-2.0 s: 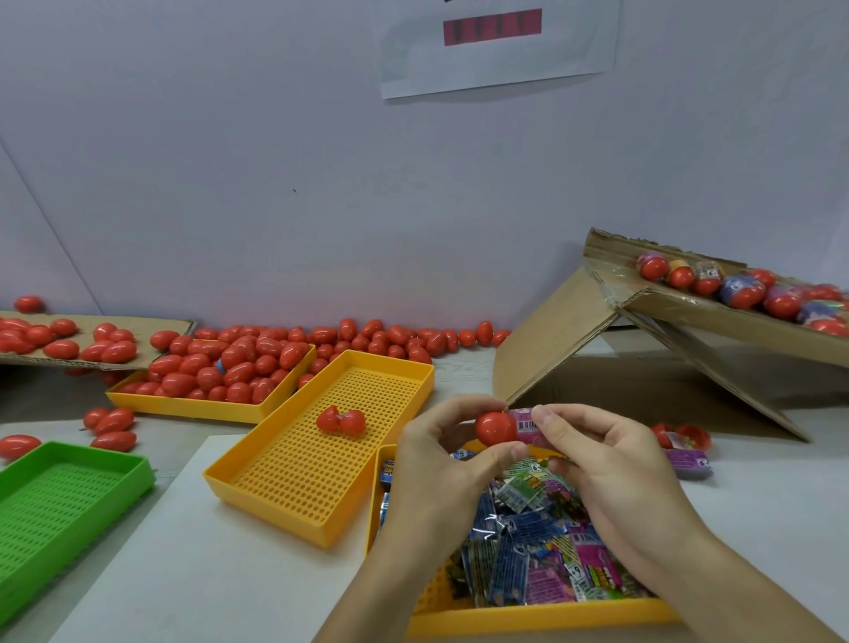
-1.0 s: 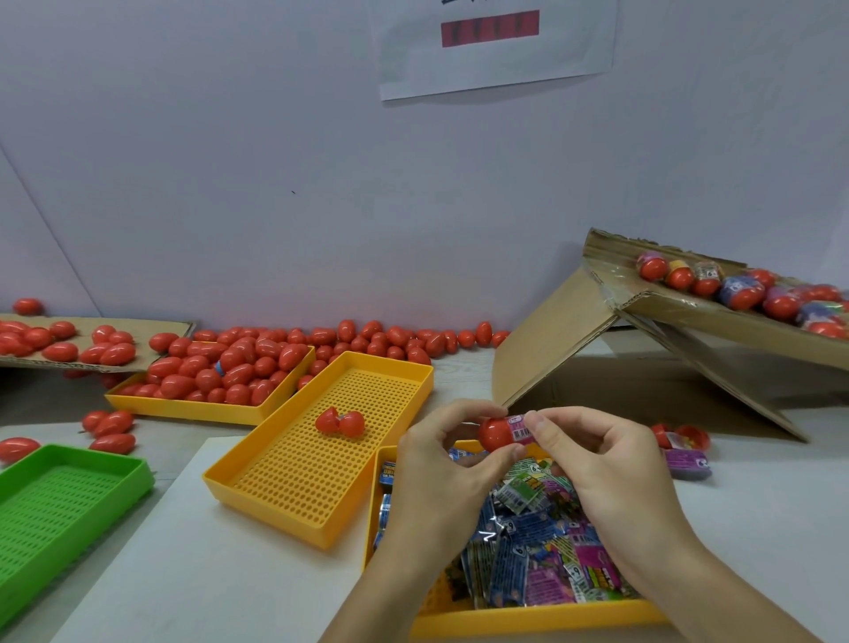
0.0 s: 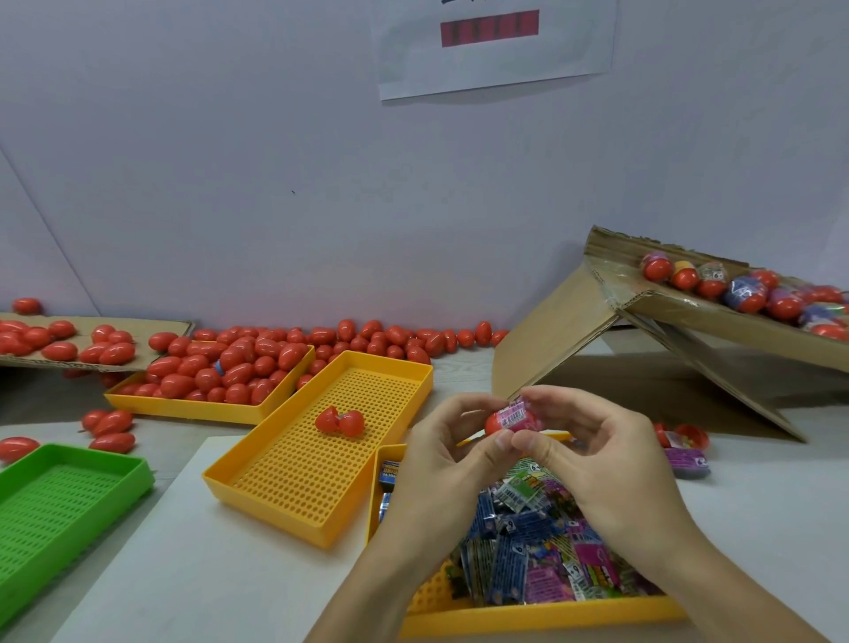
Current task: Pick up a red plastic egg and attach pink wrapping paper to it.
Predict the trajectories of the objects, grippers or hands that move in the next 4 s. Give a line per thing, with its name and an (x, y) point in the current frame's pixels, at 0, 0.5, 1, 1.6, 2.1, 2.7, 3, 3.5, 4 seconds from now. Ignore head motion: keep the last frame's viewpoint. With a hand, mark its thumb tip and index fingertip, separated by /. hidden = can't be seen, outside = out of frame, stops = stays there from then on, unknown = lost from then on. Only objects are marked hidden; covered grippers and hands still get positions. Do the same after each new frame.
red plastic egg: (504, 424) (502, 426) (513, 437) (509, 440) (508, 427) (505, 439) (511, 439) (502, 444) (508, 436)
pink wrapper sleeve: (516, 416) (516, 414) (529, 427) (520, 431) (510, 416) (506, 428) (511, 428) (501, 435) (505, 427)
left hand: (518, 432)/(514, 407) (525, 433)/(508, 411) (538, 457)/(519, 423) (535, 446)/(522, 421) (512, 423)/(510, 411) (527, 425)/(542, 433) (529, 429)/(543, 455) (524, 428)/(548, 451) (521, 426)/(539, 450)
right hand: (513, 440)/(518, 394) (521, 434)/(524, 408) (541, 418)/(523, 414) (530, 425)/(518, 424) (495, 462)/(501, 403) (498, 471)/(495, 419) (508, 466)/(501, 410) (503, 474)/(490, 414) (506, 466)/(499, 398)

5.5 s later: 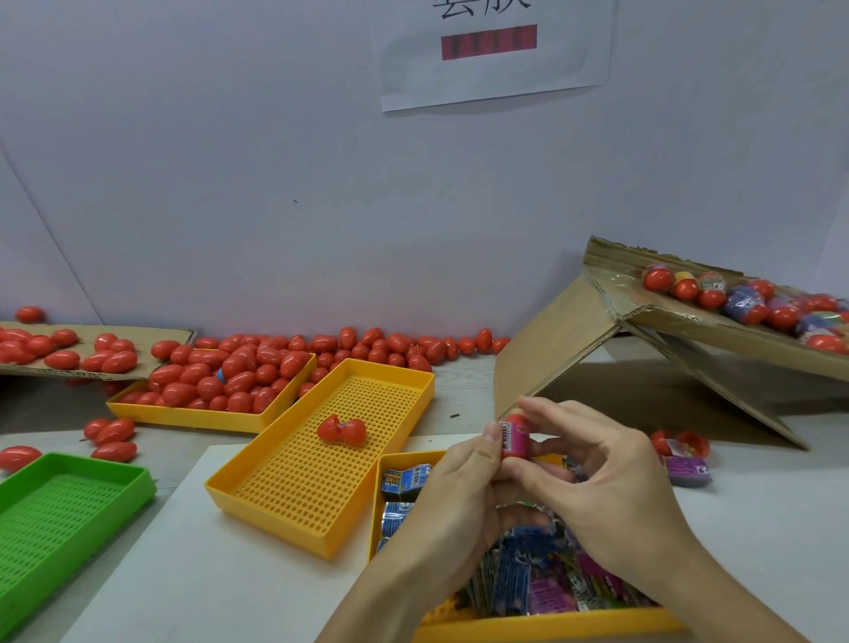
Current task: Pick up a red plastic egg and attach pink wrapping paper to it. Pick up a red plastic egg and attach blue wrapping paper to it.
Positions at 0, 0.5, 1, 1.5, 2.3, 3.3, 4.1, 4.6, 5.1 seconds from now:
red plastic egg: (513, 439) (506, 447) (514, 444) (497, 429) (696, 295) hidden hidden hidden hidden
pink wrapper sleeve: (513, 439) (507, 447) (514, 441) (497, 427) (702, 297) hidden hidden hidden hidden
red plastic egg: hidden hidden hidden hidden hidden hidden hidden (485, 386) (462, 438)
left hand: (498, 420)/(549, 439) (497, 416)/(532, 445) (497, 424)/(540, 451) (496, 417)/(506, 427) (527, 321)/(535, 319) (438, 366)/(439, 357) (428, 352)/(431, 349) (480, 368)/(486, 371) (487, 435)/(466, 426)
right hand: (511, 474)/(511, 397) (504, 483)/(500, 402) (505, 479)/(502, 400) (524, 451)/(513, 391) (542, 430)/(519, 404) (516, 474)/(508, 485) (508, 465)/(495, 461) (585, 393)/(635, 322) (502, 496)/(504, 492)

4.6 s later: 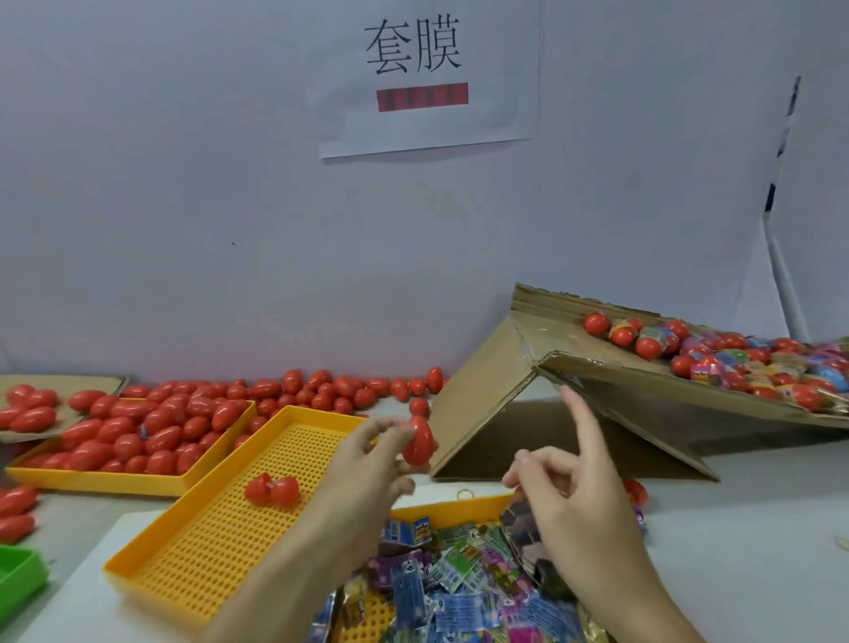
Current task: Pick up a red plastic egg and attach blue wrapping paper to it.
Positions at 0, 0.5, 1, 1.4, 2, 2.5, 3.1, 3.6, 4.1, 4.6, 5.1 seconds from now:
red plastic egg: (418, 441) (390, 502) (392, 521) (384, 535) (408, 554) (396, 494) (391, 488) (392, 526) (376, 522) (376, 524) (366, 518)
blue wrapper sleeve: hidden hidden (448, 502) (449, 513) (482, 499) (483, 496) (486, 498) (462, 517) (441, 509) (444, 508) (431, 502)
left hand: (413, 423)/(419, 425) (416, 498)/(396, 488) (438, 501)/(441, 497) (467, 529)/(425, 553) (456, 529)/(455, 550) (428, 497)/(407, 475) (392, 479)/(412, 469) (457, 513)/(453, 518) (445, 503)/(435, 516) (449, 506)/(439, 531) (427, 490)/(419, 521)
right hand: (514, 449)/(559, 375) (431, 566)/(435, 559) (459, 493)/(443, 489) (454, 498)/(441, 496) (488, 477)/(477, 483) (490, 472)/(480, 471) (487, 474)/(478, 475) (461, 494)/(447, 505) (467, 494)/(448, 483) (453, 502)/(439, 504) (459, 492)/(445, 493)

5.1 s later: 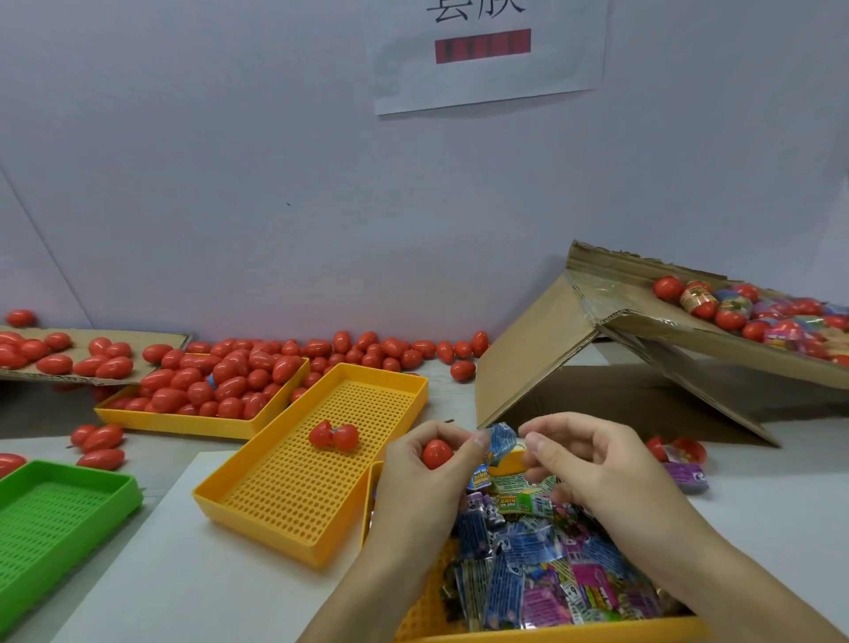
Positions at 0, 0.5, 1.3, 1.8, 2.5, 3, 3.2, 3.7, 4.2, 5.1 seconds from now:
red plastic egg: (438, 455) (448, 459) (462, 465) (464, 471) (468, 472) (448, 457) (442, 455) (445, 456) (488, 445) (498, 453)
blue wrapper sleeve: (500, 443) (511, 446) (507, 462) (520, 464) (513, 457) (508, 454) (501, 452) (502, 449) (530, 428) (515, 430)
left hand: (496, 432)/(488, 459) (510, 438)/(501, 467) (514, 469)/(515, 425) (510, 465)/(519, 491) (537, 460)/(508, 466) (507, 438)/(498, 474) (498, 430)/(490, 475) (505, 435)/(500, 463) (503, 447)/(504, 433) (525, 467)/(496, 430)
right hand: (525, 436)/(512, 436) (528, 442)/(512, 446) (514, 460)/(502, 419) (509, 447)/(504, 417) (517, 453)/(519, 423) (512, 458)/(536, 441) (511, 457)/(525, 447) (510, 447)/(498, 460) (535, 430)/(529, 441) (526, 440)/(523, 435)

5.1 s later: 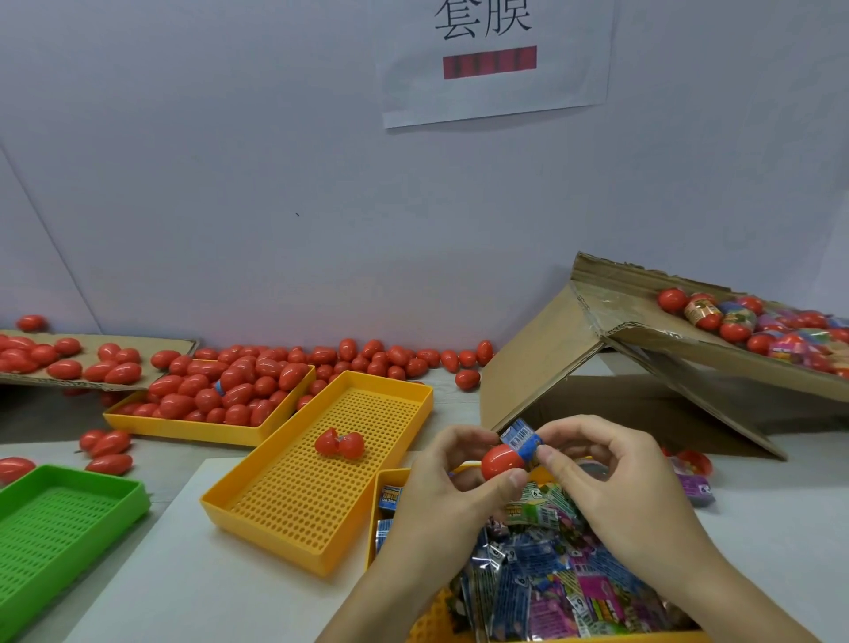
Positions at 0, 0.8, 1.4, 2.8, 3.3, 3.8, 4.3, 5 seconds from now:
red plastic egg: (504, 463) (503, 465) (508, 460) (513, 453) (511, 472) (509, 485) (509, 486) (500, 482)
blue wrapper sleeve: (521, 440) (521, 452) (529, 452) (517, 442) (519, 456) (501, 465) stops
left hand: (531, 478)/(502, 440) (536, 481)/(506, 444) (531, 474)/(511, 440) (509, 445)/(510, 439) (511, 438)/(520, 441) (518, 449)/(534, 474) (534, 452)/(549, 492) (532, 457)/(525, 516)
right hand: (532, 450)/(529, 445) (522, 469)/(522, 430) (535, 462)/(518, 442) (505, 483)/(523, 427) (498, 492)/(506, 443) (497, 511)/(494, 449) (508, 509)/(493, 462) (515, 513)/(496, 435)

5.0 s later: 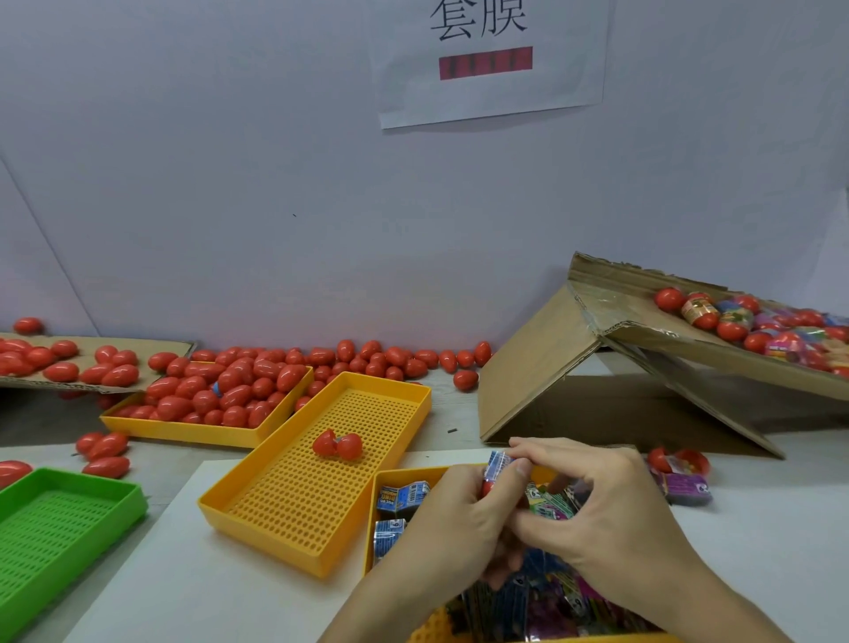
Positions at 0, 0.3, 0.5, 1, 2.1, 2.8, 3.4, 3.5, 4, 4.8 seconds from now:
red plastic egg: (497, 483) (503, 488) (507, 481) (505, 478) (507, 466) (511, 457) (509, 452) (510, 456) (470, 439) (685, 311)
blue wrapper sleeve: (497, 468) (491, 468) (497, 460) (497, 466) (509, 466) (511, 452) (509, 446) (510, 448) (468, 435) (682, 308)
left hand: (529, 458)/(523, 517) (521, 446)/(536, 514) (527, 438)/(544, 498) (535, 449)/(552, 497) (496, 436)/(530, 466) (494, 443)/(517, 450) (500, 439)/(502, 441) (503, 441)/(510, 443) (466, 434)/(465, 435) (445, 406)/(456, 393)
right hand: (513, 514)/(493, 436) (497, 518)/(481, 458) (512, 495)/(493, 461) (508, 498)/(493, 455) (504, 507)/(492, 436) (505, 488)/(499, 421) (510, 481)/(497, 426) (509, 485)/(499, 424) (535, 451)/(522, 413) (530, 457)/(510, 438)

